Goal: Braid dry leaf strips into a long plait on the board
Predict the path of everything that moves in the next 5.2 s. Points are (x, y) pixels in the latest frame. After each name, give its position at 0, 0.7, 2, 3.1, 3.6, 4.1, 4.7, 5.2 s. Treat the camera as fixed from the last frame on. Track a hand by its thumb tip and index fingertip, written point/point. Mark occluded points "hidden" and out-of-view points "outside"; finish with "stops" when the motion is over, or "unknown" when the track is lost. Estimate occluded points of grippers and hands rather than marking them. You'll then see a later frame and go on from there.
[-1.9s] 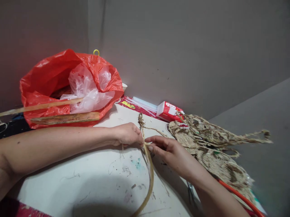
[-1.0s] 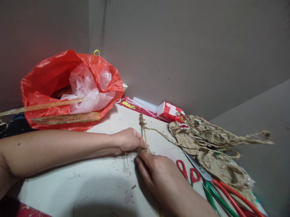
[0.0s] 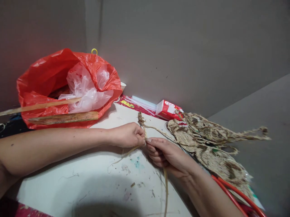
left hand: (143, 142)/(142, 147) (140, 152)/(141, 152) (145, 144)/(139, 148) (150, 143)/(146, 149) (150, 145)/(146, 152) (146, 145)/(144, 150) (138, 155)/(140, 155) outside
right hand: (146, 139)/(156, 151) (139, 143)/(151, 155) (141, 146)/(142, 156) (134, 171)/(141, 188) (142, 137)/(150, 154) (146, 140)/(156, 152) (139, 142)/(151, 155) (143, 141)/(145, 150)

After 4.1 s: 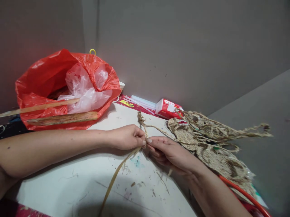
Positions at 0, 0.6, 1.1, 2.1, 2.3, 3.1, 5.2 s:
dry leaf plait: (146, 137) (141, 137) (145, 137) hidden hidden (146, 134) (148, 131)
long dry leaf strip: (40, 107) (40, 107) (40, 107) (40, 107) (43, 111) (70, 141) (145, 187)
left hand: (146, 144)/(143, 149) (137, 154)/(139, 154) outside (113, 76)/(110, 83) (76, 93)/(76, 93) (109, 91)/(106, 90) unknown
right hand: (145, 139)/(155, 151) (138, 141)/(151, 154) (142, 140)/(144, 149) unknown

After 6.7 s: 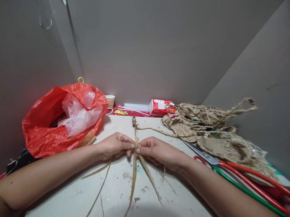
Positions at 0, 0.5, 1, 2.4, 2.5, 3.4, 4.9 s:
long dry leaf strip: (134, 181) (132, 180) (130, 181) hidden hidden (152, 155) hidden
left hand: (139, 146)/(138, 152) (137, 145)/(136, 150) (137, 146)/(130, 149) (138, 145)/(135, 150) (138, 145)/(135, 150) (136, 145)/(131, 150) (135, 146)/(132, 150)
right hand: (133, 151)/(140, 158) (139, 149)/(141, 158) (135, 141)/(136, 144) (137, 148)/(144, 153) (137, 147)/(144, 153) (145, 134)/(150, 137) (134, 145)/(139, 153)

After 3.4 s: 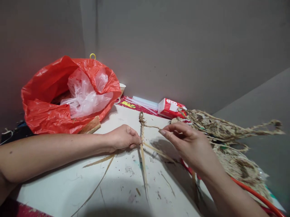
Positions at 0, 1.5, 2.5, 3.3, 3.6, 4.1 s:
dry leaf plait: (142, 139) (143, 137) (143, 137) (144, 135) (143, 136) (144, 132)
long dry leaf strip: (163, 156) hidden hidden (193, 178) (192, 181) (123, 169)
left hand: (145, 142)/(139, 145) (145, 142)/(140, 145) (144, 142)/(143, 145) (145, 144)/(144, 144) (143, 145)/(142, 142) (147, 138)/(142, 136)
right hand: (160, 132)/(163, 137) (145, 141)/(146, 150) (146, 142)/(151, 156) (143, 150)/(143, 157) (137, 155)/(136, 159) (147, 132)/(143, 140)

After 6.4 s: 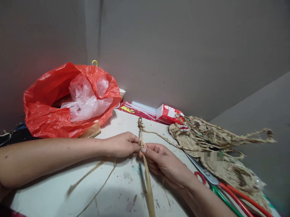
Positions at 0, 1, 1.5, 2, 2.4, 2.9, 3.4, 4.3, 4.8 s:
long dry leaf strip: (88, 175) (88, 177) (87, 175) (91, 188) (94, 187) (88, 175) (117, 189) (143, 188) (155, 187)
left hand: (141, 149)/(140, 156) (139, 151)/(136, 155) (141, 154)/(139, 159) (145, 154)/(141, 159) (149, 149)/(141, 157) (141, 154)/(137, 157) (141, 161)/(143, 168) (138, 153)/(140, 160) (138, 150)/(137, 161)
right hand: (140, 147)/(144, 157) (142, 154)/(147, 167) (139, 157)/(139, 170) (130, 173)/(137, 187) (145, 140)/(143, 148) (140, 147)/(148, 161) (138, 147)/(149, 164) (137, 150)/(146, 163) (137, 155)/(140, 164)

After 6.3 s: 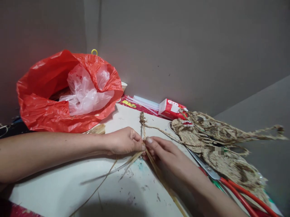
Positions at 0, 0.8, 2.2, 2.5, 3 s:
dry leaf plait: (145, 136) (145, 136) (148, 142) (148, 141) (150, 136)
long dry leaf strip: (166, 186) (178, 195) (188, 211) (188, 208) (188, 198)
thin dry leaf strip: (98, 187) (98, 187) (46, 179) (69, 160) (142, 150)
left hand: (149, 149)/(145, 155) (152, 151)/(143, 154) (91, 162)/(88, 160) (108, 144)/(105, 140) (142, 154)/(138, 153)
right hand: (147, 138)/(149, 151) (143, 141)/(151, 155) (150, 148)/(157, 151) (151, 147)/(156, 150) (151, 143)/(153, 149)

